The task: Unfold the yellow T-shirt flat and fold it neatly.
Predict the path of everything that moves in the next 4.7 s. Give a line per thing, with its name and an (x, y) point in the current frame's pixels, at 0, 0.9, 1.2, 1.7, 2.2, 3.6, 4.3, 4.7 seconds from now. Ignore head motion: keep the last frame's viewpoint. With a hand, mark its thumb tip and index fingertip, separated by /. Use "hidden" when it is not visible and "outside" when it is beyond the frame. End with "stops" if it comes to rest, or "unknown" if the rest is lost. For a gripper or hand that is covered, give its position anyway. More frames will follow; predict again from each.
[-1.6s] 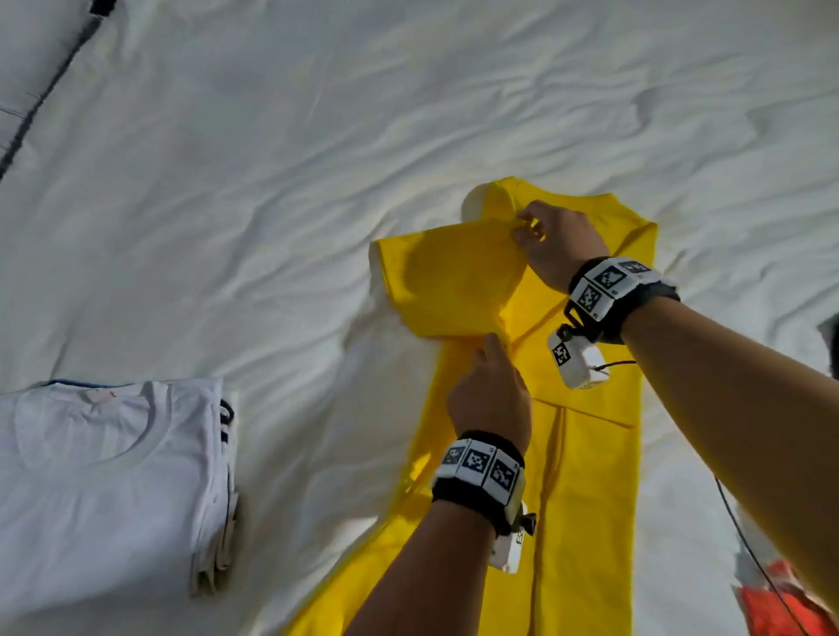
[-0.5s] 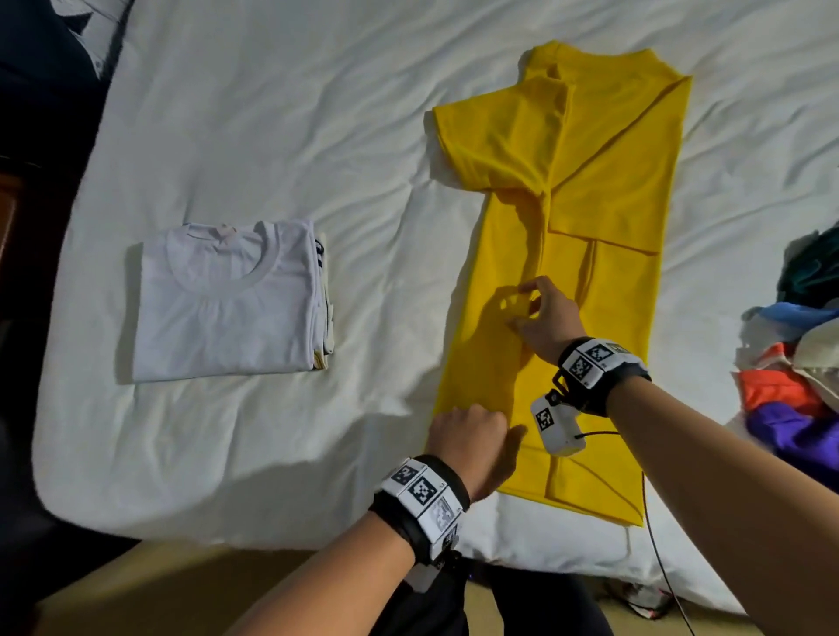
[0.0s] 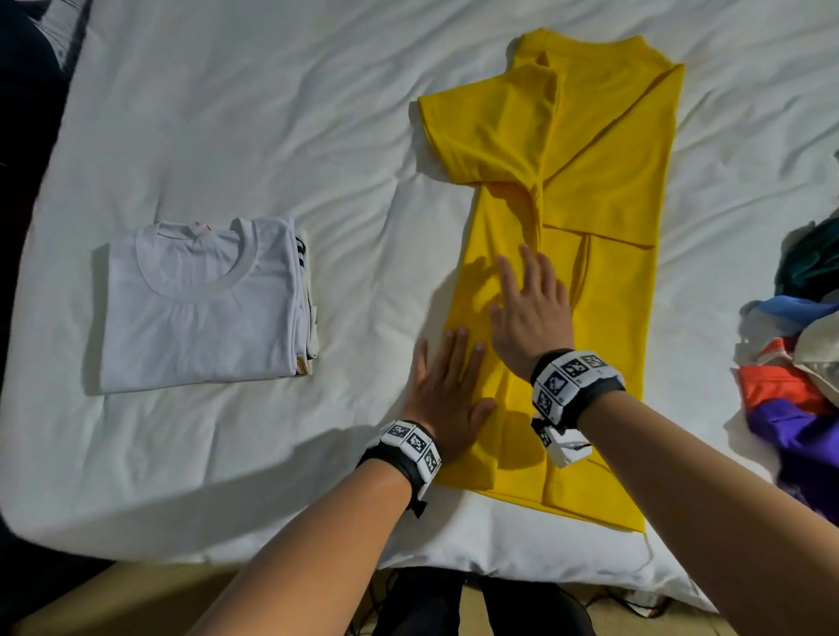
yellow T-shirt: (561, 275) (555, 258) (561, 236) (559, 221) (565, 242) (560, 241) (562, 237) (560, 254)
left hand: (493, 396)/(475, 343) (447, 130)/(438, 120) (461, 110)/(448, 90) (509, 64)/(496, 73) (514, 185)/(501, 172) (517, 64)/(507, 72) (542, 133)/(542, 88) (521, 211)/(526, 168)
right hand: (496, 304)/(507, 258) (493, 201)/(492, 183) (485, 182)/(482, 179) (579, 154)/(576, 148) (618, 208)/(611, 198) (533, 210)/(572, 178) (535, 210)/(571, 180) (541, 207)/(571, 180)

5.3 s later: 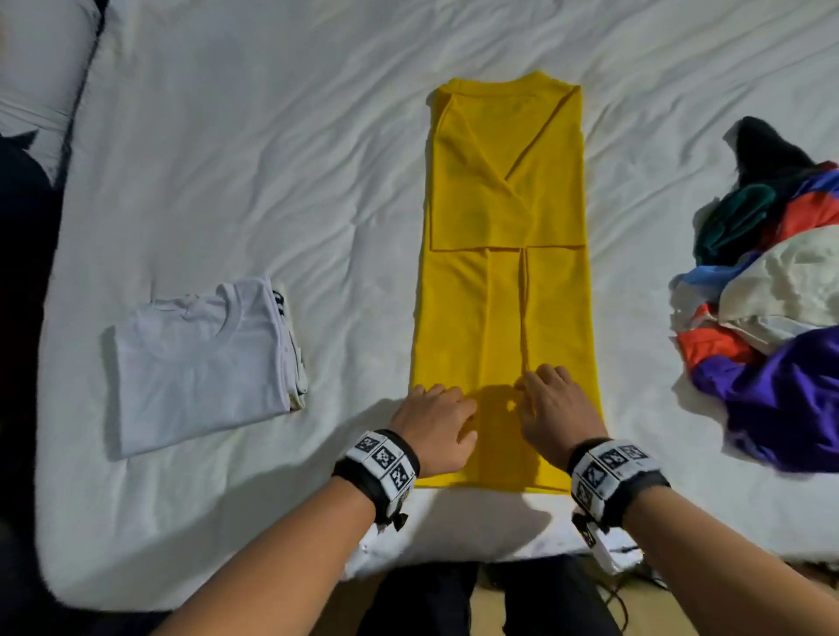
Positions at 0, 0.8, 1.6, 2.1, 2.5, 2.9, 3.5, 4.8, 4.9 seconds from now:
yellow T-shirt: (506, 275) (510, 250) (506, 209) (506, 202) (505, 198) (505, 199) (505, 205) (504, 226) (503, 226)
left hand: (478, 432)/(467, 415) (458, 398)/(459, 387) (439, 186)/(446, 173) (500, 239)/(489, 201) (500, 243)/(483, 208) (451, 259)/(423, 228) (431, 319)/(432, 281) (424, 182)/(421, 193) (424, 173)/(424, 183)
right hand: (522, 400)/(523, 394) (569, 431)/(563, 422) (583, 205)/(570, 181) (523, 235)/(538, 201) (513, 243)/(532, 210) (551, 260)/(577, 231) (558, 325)/(564, 302) (573, 173)/(576, 177) (574, 166)/(575, 170)

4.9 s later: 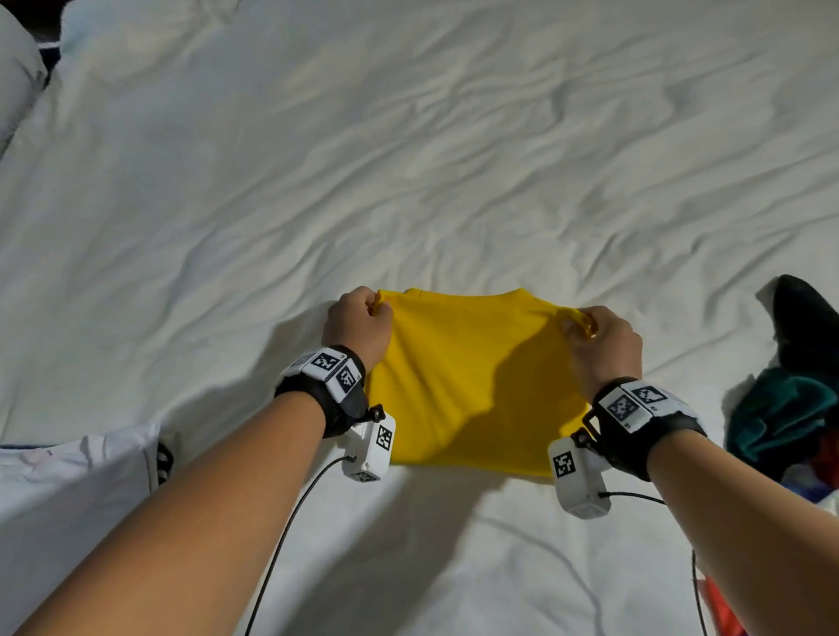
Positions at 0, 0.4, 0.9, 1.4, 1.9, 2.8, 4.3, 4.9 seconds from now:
yellow T-shirt: (476, 380) (477, 371) (471, 372) (472, 373) (472, 373) (613, 339) (433, 458) (432, 455)
left hand: (382, 302)/(380, 315) (429, 322)/(414, 278) (418, 343)/(395, 303) (435, 394)/(415, 347) (561, 376)/(533, 383) (559, 309)/(564, 295) (335, 464)/(326, 471) (413, 462)/(381, 404)
right hand: (570, 317)/(571, 318) (537, 317)/(558, 292) (516, 355)/(544, 318) (495, 400)/(511, 355) (554, 428)/(576, 426) (562, 396)/(578, 361) (532, 444)/(545, 448) (459, 465)/(496, 411)

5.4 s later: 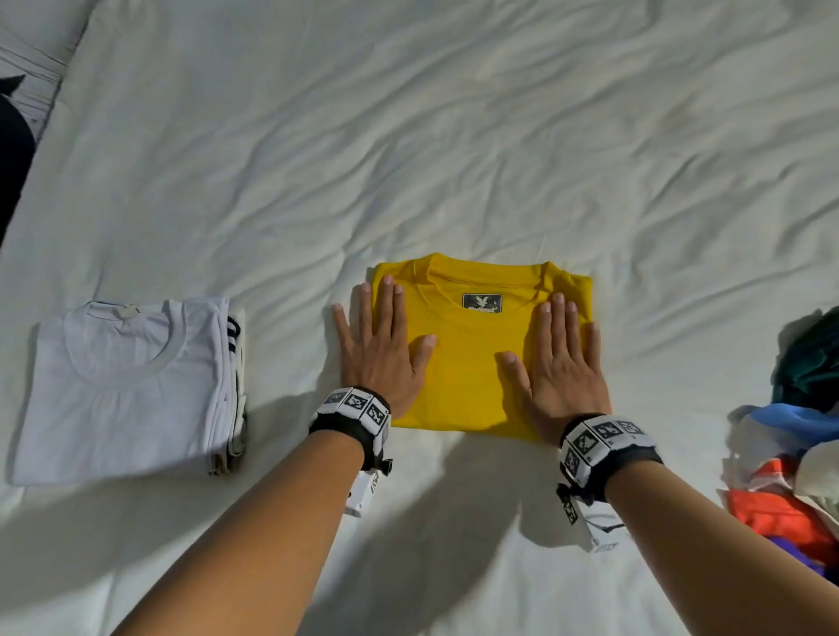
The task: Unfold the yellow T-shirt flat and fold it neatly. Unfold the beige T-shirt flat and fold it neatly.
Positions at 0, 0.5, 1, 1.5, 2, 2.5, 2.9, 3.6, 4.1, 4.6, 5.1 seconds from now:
yellow T-shirt: (477, 348) (480, 352) (443, 355) (172, 353) (194, 378) (197, 375) (184, 379) (130, 366) stops
beige T-shirt: (819, 488) (819, 488) (819, 488) (819, 488) (819, 488) (819, 488) (819, 488) (819, 488) outside outside outside
left hand: (428, 333)/(391, 287) (408, 336)/(367, 305) (339, 330)/(340, 295) outside (30, 431)/outside (115, 416)/(96, 359) (68, 408)/(45, 357) (384, 531)/(425, 379) outside outside outside
right hand: (510, 352)/(550, 306) (543, 371)/(586, 333) (518, 391)/(528, 333) (183, 364)/(186, 308) (189, 425)/(226, 371) (115, 429)/(169, 374) (125, 432)/(194, 375) (537, 614)/(565, 499) outside outside outside

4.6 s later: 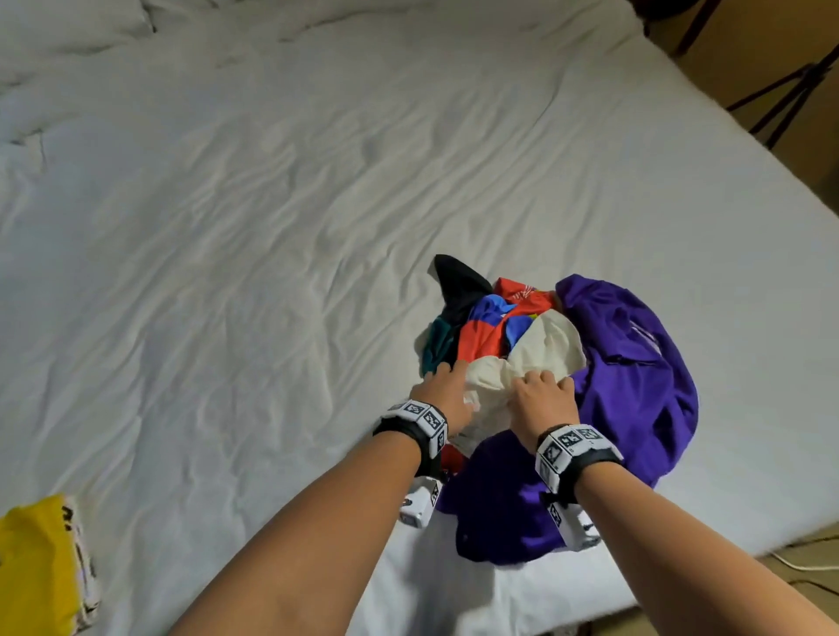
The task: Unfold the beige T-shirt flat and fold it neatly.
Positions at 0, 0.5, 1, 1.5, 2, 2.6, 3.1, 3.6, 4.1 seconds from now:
beige T-shirt: (522, 370) (454, 360) (367, 325) (262, 381) (189, 419) (226, 392) (269, 395) (282, 441) (228, 415)
purple shirt: (616, 400) (616, 400) (616, 400) (616, 400) (616, 400) (616, 400) (506, 386) (464, 475) (464, 475)
left hand: (472, 402)/(464, 373) (388, 332)/(416, 325) (266, 302)/(289, 322) (55, 375)/(126, 307) outside (127, 403)/(122, 368) (280, 435)/(275, 399) (161, 440)/(201, 418) (25, 512)/(11, 422)
right hand: (525, 403)/(517, 391) (500, 372)/(502, 383) (341, 306)/(368, 338) (161, 298)/(130, 320) (139, 419)/(201, 427) (349, 408)/(349, 398) (391, 442)/(386, 436) (312, 440)/(300, 381) outside/(65, 419)

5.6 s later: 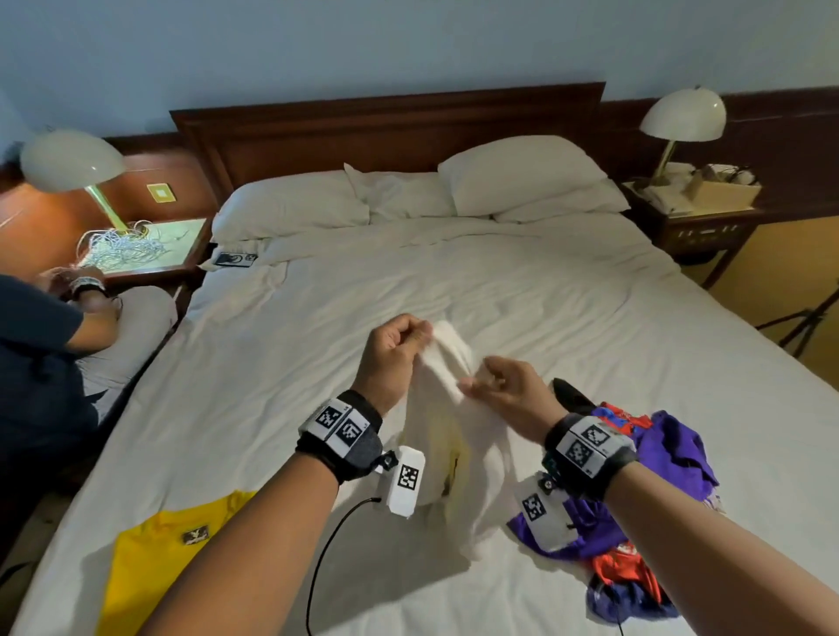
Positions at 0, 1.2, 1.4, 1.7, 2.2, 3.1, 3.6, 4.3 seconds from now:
beige T-shirt: (455, 439) (437, 415) (436, 397) (426, 344) (422, 237) (417, 460) (417, 471) (418, 471)
left hand: (427, 324)/(430, 343) (354, 314)/(356, 322) (343, 303)/(345, 310) (359, 256)/(355, 265) (319, 107)/(322, 125) (325, 610)/(343, 604) (312, 587)/(291, 590) (290, 578)/(283, 581)
right hand: (461, 384)/(485, 395) (497, 363)/(509, 404) (499, 322)/(523, 353) (492, 250)/(505, 268) (507, 117)/(510, 137) (501, 613)/(494, 603) (517, 570)/(546, 565) (567, 578)/(581, 586)

